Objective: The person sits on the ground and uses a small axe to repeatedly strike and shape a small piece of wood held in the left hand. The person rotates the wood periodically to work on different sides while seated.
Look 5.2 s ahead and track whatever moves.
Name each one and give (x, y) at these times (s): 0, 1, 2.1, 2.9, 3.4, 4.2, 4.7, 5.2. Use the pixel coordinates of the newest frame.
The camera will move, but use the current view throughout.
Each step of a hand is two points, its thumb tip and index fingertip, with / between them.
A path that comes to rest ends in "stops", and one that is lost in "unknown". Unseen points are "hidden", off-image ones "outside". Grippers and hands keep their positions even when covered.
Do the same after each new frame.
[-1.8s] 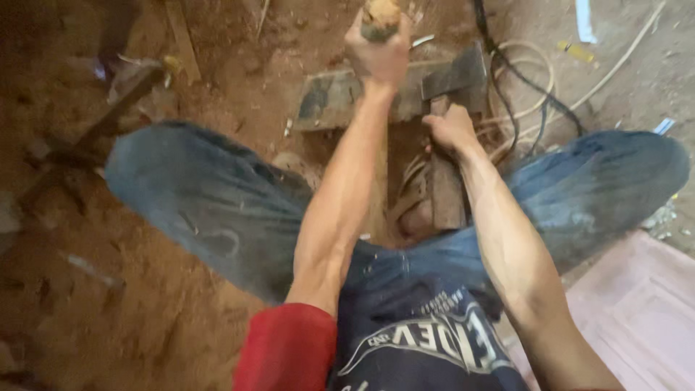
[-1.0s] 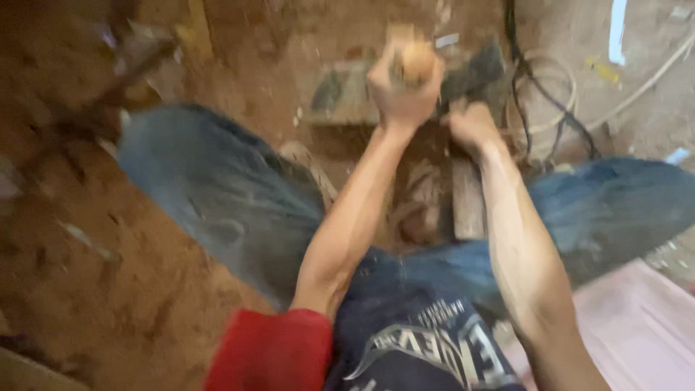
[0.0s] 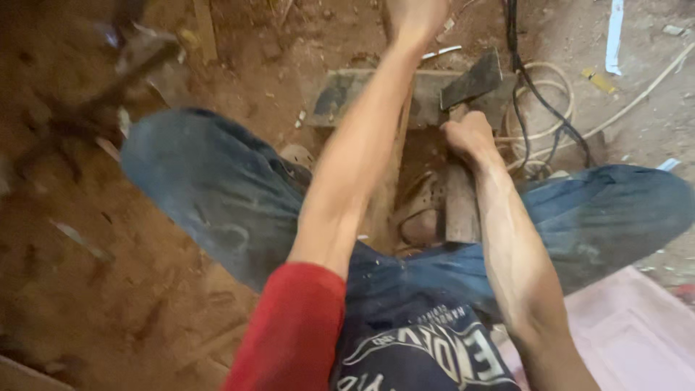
small axe with wooden handle: (463, 130) (517, 160) (488, 274) (498, 223) (517, 213) (489, 228) (511, 233) (485, 187)
chisel with frayed wooden handle: hidden (388, 86) (414, 131) (415, 63) (426, 38) (422, 127) (428, 116) (424, 131)
left hand: outside/(438, 7) (435, 80)/(433, 79) (453, 138)/(447, 108) (458, 59)/(441, 54) (484, 24)/(459, 29) (471, 117)/(452, 90) (452, 108)/(446, 77) (453, 104)/(445, 96)
right hand: (446, 125)/(463, 129) (495, 139)/(493, 144) (451, 269)/(483, 233) (468, 212)/(471, 206) (490, 203)/(494, 196) (457, 222)/(488, 196) (470, 233)/(509, 182) (448, 184)/(485, 136)

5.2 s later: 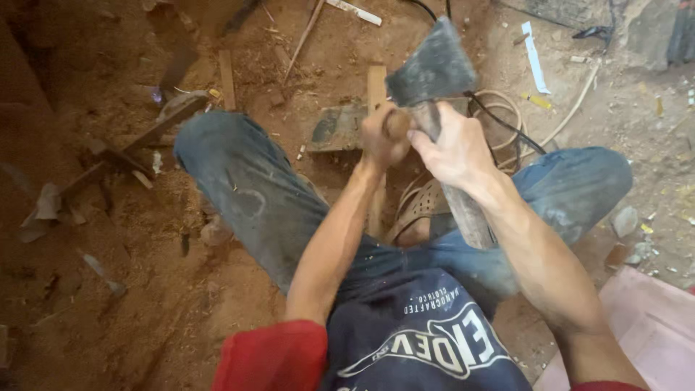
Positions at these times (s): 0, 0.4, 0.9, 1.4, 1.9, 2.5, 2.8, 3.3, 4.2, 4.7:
small axe with wooden handle: (438, 130) (521, 84) (465, 118) (427, 107) (475, 60) (442, 93) (427, 137) (431, 147) (450, 138) (505, 129)
chisel with frayed wooden handle: (395, 126) (403, 86) (392, 78) (385, 89) (397, 71) (396, 85) (395, 59) (390, 54) (378, 41) (389, 59)
left hand: (411, 104)/(406, 99) (422, 97)/(409, 84) (404, 88)/(399, 83) (402, 86)/(397, 69) (413, 74)/(401, 64) (411, 67)/(398, 57) (409, 53)/(394, 48) (425, 64)/(417, 64) (407, 45)/(396, 45) (416, 60)/(401, 62)
right hand: (413, 131)/(429, 96) (485, 63)/(493, 69) (437, 124)/(446, 123) (410, 101)/(427, 83) (431, 66)/(452, 51) (417, 92)/(425, 86) (412, 129)/(416, 134) (418, 144)/(427, 148) (432, 124)/(432, 130) (473, 125)/(478, 128)

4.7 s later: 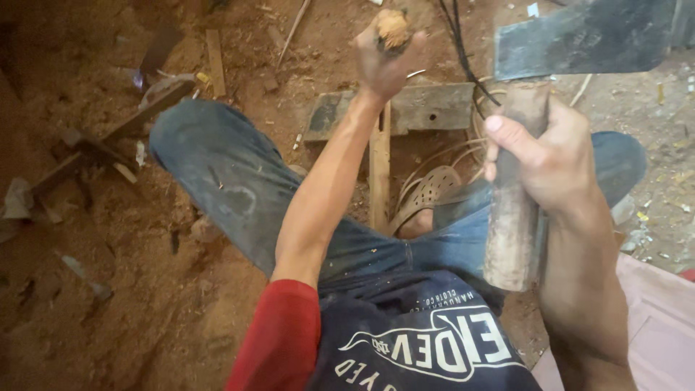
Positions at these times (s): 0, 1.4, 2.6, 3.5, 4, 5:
small axe with wooden handle: (527, 125) (656, 121) (677, 150) (450, 150) (562, 96) (450, 116)
chisel with frayed wooden handle: (392, 33) (417, 73) (404, 96) (398, 127) (407, 52) (392, 83)
left hand: (423, 34)/(405, 36) (429, 103)/(418, 68) (416, 106)/(417, 92) (420, 101)/(415, 74) (427, 71)/(414, 65) (415, 65)/(409, 52)
right hand: (490, 119)/(495, 122) (480, 132)/(505, 102) (523, 128)/(523, 125) (428, 139)/(428, 112) (511, 103)/(513, 109) (424, 118)/(436, 105)

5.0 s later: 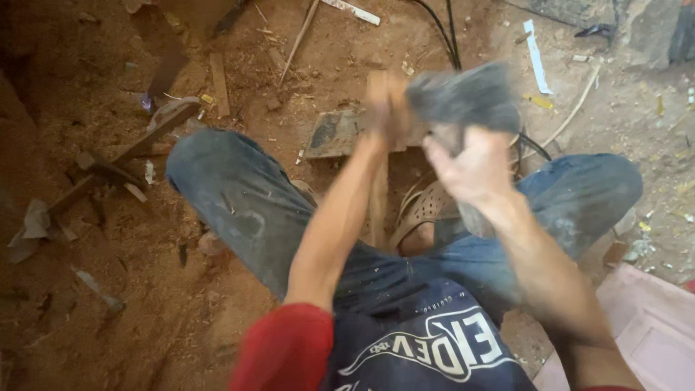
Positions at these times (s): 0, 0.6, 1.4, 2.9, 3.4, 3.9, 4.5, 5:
small axe with wooden handle: (456, 136) (479, 121) (455, 105) (431, 147) (461, 139) (570, 178) (478, 173) (489, 148)
chisel with frayed wooden handle: (397, 100) (394, 65) (402, 59) hidden (393, 65) (390, 94) (409, 102) (401, 109)
left hand: (419, 83)/(413, 71) (416, 74)/(406, 66) (419, 56)/(409, 52) (408, 38)/(398, 40) (430, 64)/(411, 55) (429, 100)/(414, 80) (430, 124)/(419, 98) (430, 126)/(408, 95)
right hand: (431, 138)/(442, 125) (454, 133)/(468, 125) (432, 108)/(436, 107) (416, 146)/(432, 151) (441, 129)/(442, 127) (519, 174)/(532, 163) (440, 174)/(457, 144) (454, 146)/(475, 126)

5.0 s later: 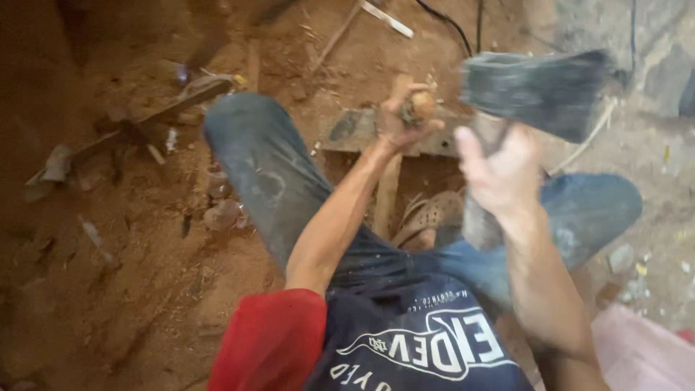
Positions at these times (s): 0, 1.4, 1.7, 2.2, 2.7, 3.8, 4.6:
small axe with wooden handle: (494, 136) (449, 112) (488, 107) (492, 99) (484, 96) (458, 92) (440, 155)
chisel with frayed wooden handle: (418, 106) (416, 71) (414, 89) (422, 123) (422, 79) (412, 80) (436, 39)
left hand: (442, 127)/(427, 94) (439, 101)/(428, 71) (436, 82)/(430, 81) (443, 100)/(436, 96) (440, 87)/(430, 76) (430, 64)/(423, 57) (442, 49)/(431, 48)
right hand: (463, 129)/(485, 116) (428, 115)/(440, 107) (457, 117)/(469, 112) (459, 89)/(471, 88) (456, 94)/(471, 116) (435, 98)/(444, 88) (424, 146)/(437, 156)

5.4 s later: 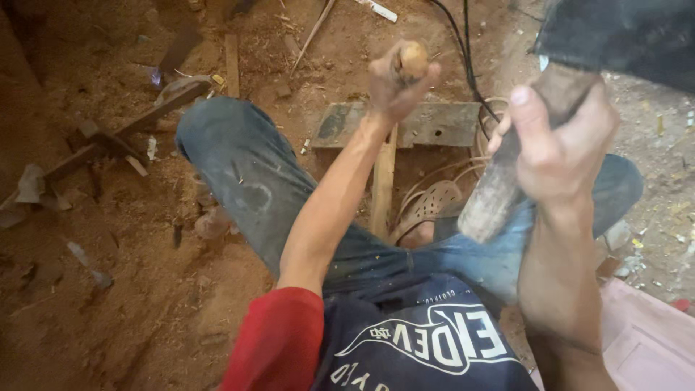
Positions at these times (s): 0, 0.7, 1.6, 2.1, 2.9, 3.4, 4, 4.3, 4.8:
small axe with wooden handle: (559, 98) (463, 148) (508, 123) (475, 102) (500, 81) (470, 70) (437, 145) (437, 146) (433, 138)
chisel with frayed wooden handle: (409, 63) (407, 98) (411, 70) (411, 80) (409, 33) (411, 36) (408, 41) (411, 38) hidden
left hand: (437, 63)/(425, 56) (430, 88)/(425, 71) (438, 65)/(423, 55) (436, 43)/(429, 39) (428, 43)/(420, 38) (424, 55)/(419, 45) (421, 39)/(413, 38) (422, 41)/(416, 39) (430, 22)/(423, 32)
right hand: (513, 97)/(515, 102) (436, 141)/(460, 126) (479, 121)/(488, 114) (452, 100)/(464, 94) (466, 70)/(478, 63) (429, 49)/(451, 41) (421, 132)/(429, 140) (422, 134)/(431, 141) (417, 131)/(423, 140)

